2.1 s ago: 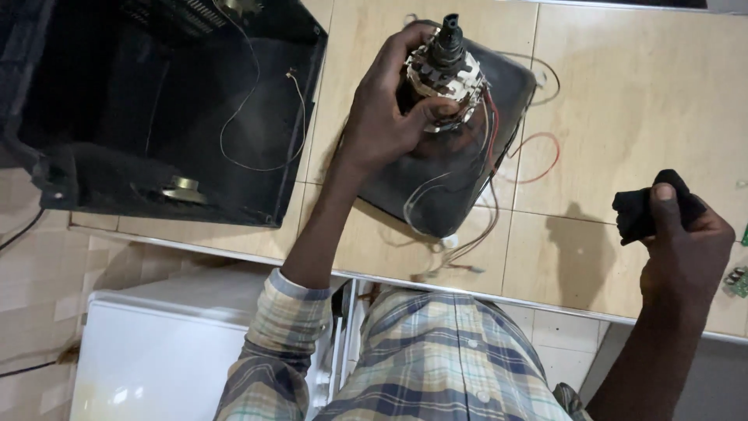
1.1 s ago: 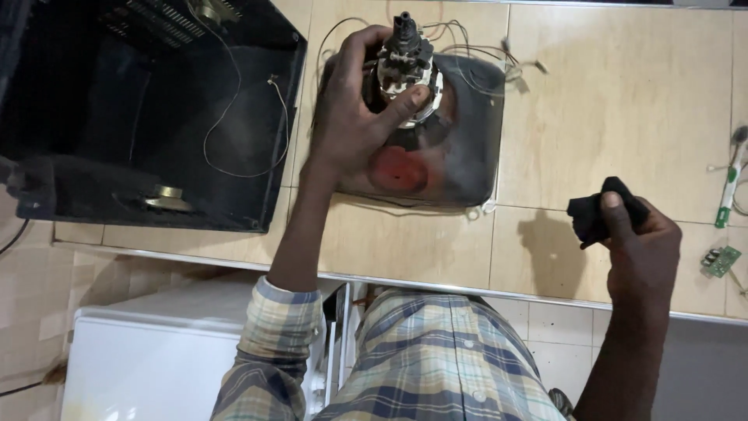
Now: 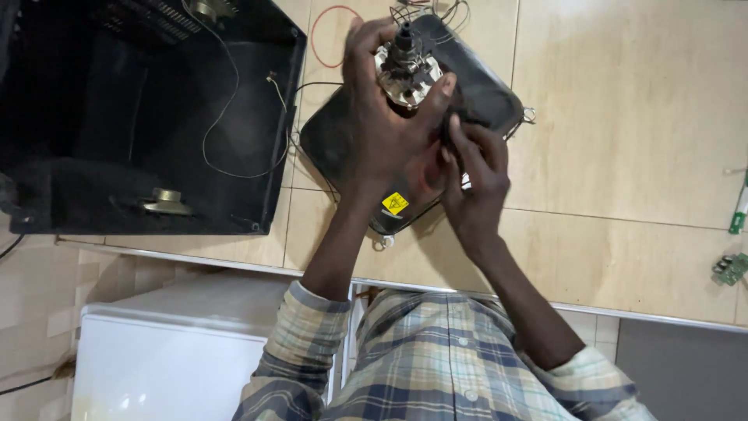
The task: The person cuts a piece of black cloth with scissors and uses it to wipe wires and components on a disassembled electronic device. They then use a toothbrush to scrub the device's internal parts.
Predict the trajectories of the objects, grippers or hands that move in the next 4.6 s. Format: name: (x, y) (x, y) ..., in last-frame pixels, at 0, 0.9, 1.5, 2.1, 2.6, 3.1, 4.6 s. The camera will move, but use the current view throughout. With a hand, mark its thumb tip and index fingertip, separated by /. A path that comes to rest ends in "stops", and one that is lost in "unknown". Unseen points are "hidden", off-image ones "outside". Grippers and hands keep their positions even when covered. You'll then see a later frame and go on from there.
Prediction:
black CRT picture tube with wires: (411, 117) (403, 128) (399, 132) (378, 132) (375, 135) (374, 137) (455, 124)
small piece of black cloth: (465, 124) (409, 231) (443, 242) (460, 232) (375, 165) (394, 205) (629, 346)
left hand: (444, 80)/(395, 36) (445, 109)/(384, 50) (409, 125)/(377, 46) (318, 189)/(342, 193) (402, 272)/(399, 254) (349, 200)/(357, 179) (449, 182)/(450, 182)
right hand: (453, 148)/(455, 118) (419, 247)/(397, 236) (458, 261)/(431, 242) (483, 223)/(475, 218) (358, 146)/(359, 141) (383, 192)/(388, 186) (649, 353)/(634, 334)

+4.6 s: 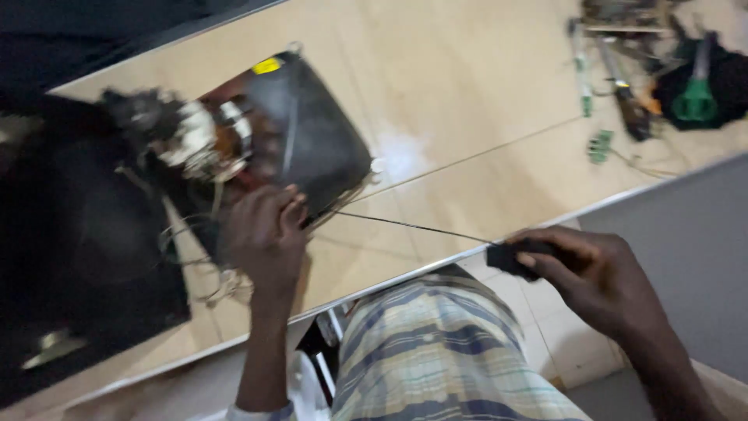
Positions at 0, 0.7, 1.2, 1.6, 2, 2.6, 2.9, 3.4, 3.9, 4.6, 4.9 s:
black CRT picture tube with wires: (251, 146) (274, 145) (232, 166) (235, 155) (236, 143) (220, 128) (253, 136) (317, 139) (315, 117) (317, 124) (320, 124)
small piece of black cloth: (517, 258) (512, 143) stops
white and green toothbrush: (580, 68) (572, 56) (579, 57) (527, 83) (464, 79) (383, 95) (381, 126) (441, 125) (459, 95) (351, 93) (377, 78)
left hand: (292, 196)/(294, 195) (295, 222)/(295, 210) (191, 260)/(157, 252) (211, 119)/(141, 113) (213, 140)/(106, 111) (232, 120)/(175, 74) (244, 107)/(196, 58) (332, 96)/(293, 45) (355, 122)/(308, 55) (351, 127)/(311, 55) (352, 125)/(319, 59)
right hand: (525, 259)/(510, 249) (572, 80)/(585, 73) (588, 100)/(587, 95) (541, 102)/(522, 100) (480, 94)/(462, 69) (377, 108)/(372, 112) (373, 132)/(364, 148) (431, 138)/(421, 152) (457, 114)/(458, 98) (383, 152)/(360, 91) (416, 121)/(376, 68)

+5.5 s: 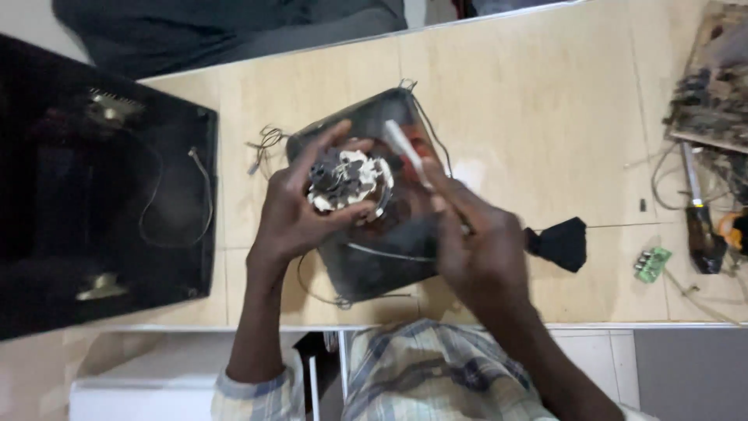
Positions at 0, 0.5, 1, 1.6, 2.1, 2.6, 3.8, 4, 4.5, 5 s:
black CRT picture tube with wires: (368, 193) (371, 201) (361, 198) (359, 194) (361, 188) (367, 191) (381, 202) stops
white and green toothbrush: (421, 167) (418, 186) (424, 169) (390, 171) (404, 204) (422, 208) (419, 211) (412, 214) (415, 213) (399, 198)
left hand: (373, 210)/(347, 124) (372, 200)/(354, 148) (374, 202)/(348, 143) (368, 202)/(349, 141) (367, 206)/(341, 138) (377, 203)/(356, 142) (377, 186)/(346, 141) (379, 184)/(347, 142) (376, 166)/(330, 144) (362, 165)/(312, 152)
right hand: (439, 207)/(430, 158) (429, 211)/(416, 182) (447, 205)/(425, 170) (412, 211)/(390, 172) (419, 227)/(405, 196) (434, 225)/(428, 202) (429, 260)/(415, 229) (423, 235)/(412, 202) (426, 248)/(416, 215) (408, 224)/(391, 216)

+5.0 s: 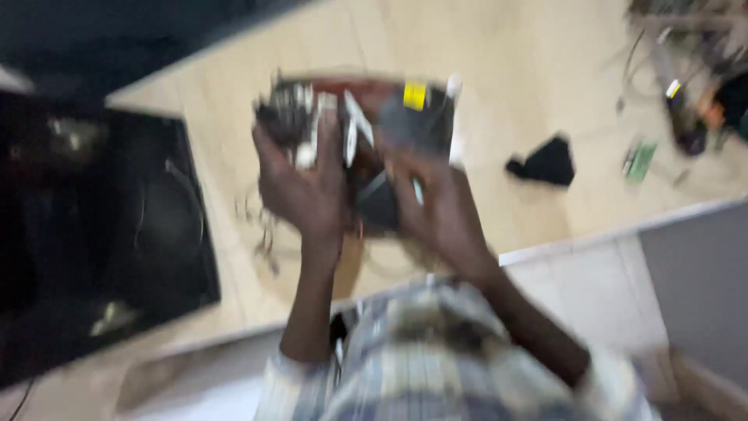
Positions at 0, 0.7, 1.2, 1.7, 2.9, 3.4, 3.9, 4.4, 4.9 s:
black CRT picture tube with wires: (356, 152) (358, 146) (344, 156) (330, 155) (313, 165) (314, 164) (310, 168) (305, 170) (300, 170)
white and green toothbrush: (374, 140) (373, 183) (378, 174) (385, 181) (380, 161) (371, 153) (376, 160) (373, 161) (383, 161)
left hand: (331, 118)/(279, 117) (338, 109)/(282, 115) (325, 126)/(285, 94) (325, 122)/(275, 96) (314, 117)/(262, 107) (319, 116)/(263, 106) (313, 125)/(270, 118) stops
right hand: (389, 163)/(371, 161) (379, 209)/(371, 191) (391, 185)/(376, 175) (401, 193)/(386, 180) (399, 171)/(380, 155) (395, 176)/(375, 151) (390, 174)/(381, 155) (388, 173)/(377, 162) (398, 167)/(386, 160)

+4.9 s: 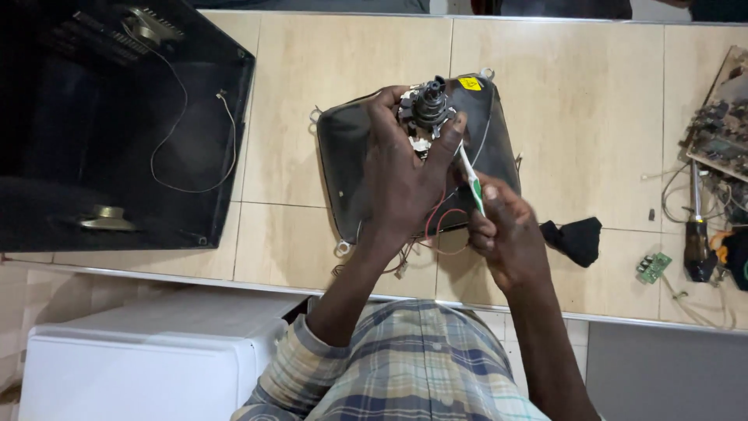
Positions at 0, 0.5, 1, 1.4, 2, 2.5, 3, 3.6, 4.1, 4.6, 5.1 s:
black CRT picture tube with wires: (418, 154) (418, 158) (406, 164) (405, 161) (403, 167) (418, 161) (409, 161) (418, 159) (415, 159) (407, 159) (400, 161)
white and green toothbrush: (471, 178) (475, 186) (534, 170) (508, 185) (465, 191) (462, 200) (485, 223) (441, 246) (447, 187) (441, 181) (469, 198)
left hand: (459, 123)/(407, 98) (464, 124)/(410, 99) (455, 128)/(401, 104) (453, 143)/(401, 100) (429, 142)/(407, 93) (454, 151)/(418, 84) (438, 152)/(399, 86) (446, 151)/(405, 97) (423, 156)/(393, 104) (423, 160)/(384, 107) (412, 171)/(397, 89)
right hand: (488, 189)/(469, 177) (488, 197)/(463, 182) (529, 194)/(527, 176) (519, 207)/(506, 198) (472, 205)/(463, 200) (466, 211)/(462, 211) (495, 248)/(493, 234) (457, 270)/(446, 266) (446, 212)/(444, 196) (437, 215)/(435, 208) (479, 223)/(471, 215)

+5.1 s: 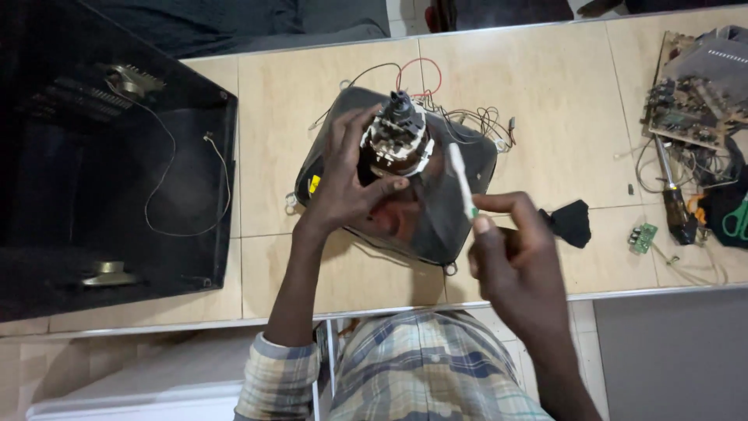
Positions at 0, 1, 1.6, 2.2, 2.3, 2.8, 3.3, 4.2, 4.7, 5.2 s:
black CRT picture tube with wires: (395, 173) (378, 172) (379, 178) (378, 172) (378, 172) (390, 172) (388, 167) (406, 165) (414, 159) (424, 155)
white and green toothbrush: (466, 196) (417, 193) (418, 251) (470, 212) (471, 209) (435, 193) (443, 187) (462, 160) (467, 145) (461, 124)
left hand: (408, 180)/(381, 108) (417, 179)/(358, 135) (424, 178)/(355, 133) (357, 173)/(349, 163) (340, 168)/(326, 145) (404, 148)/(399, 109) (396, 141)/(389, 107) (402, 139)/(398, 110) (404, 148)/(397, 110) (406, 144)/(402, 106)
right hand: (479, 218)/(470, 212) (414, 223)/(426, 220) (418, 263)/(424, 256) (476, 228)/(474, 215) (475, 226)/(474, 203) (435, 212)/(418, 231) (445, 199)/(430, 225) (471, 172)/(460, 165) (479, 153)/(463, 134) (477, 150)/(461, 128)

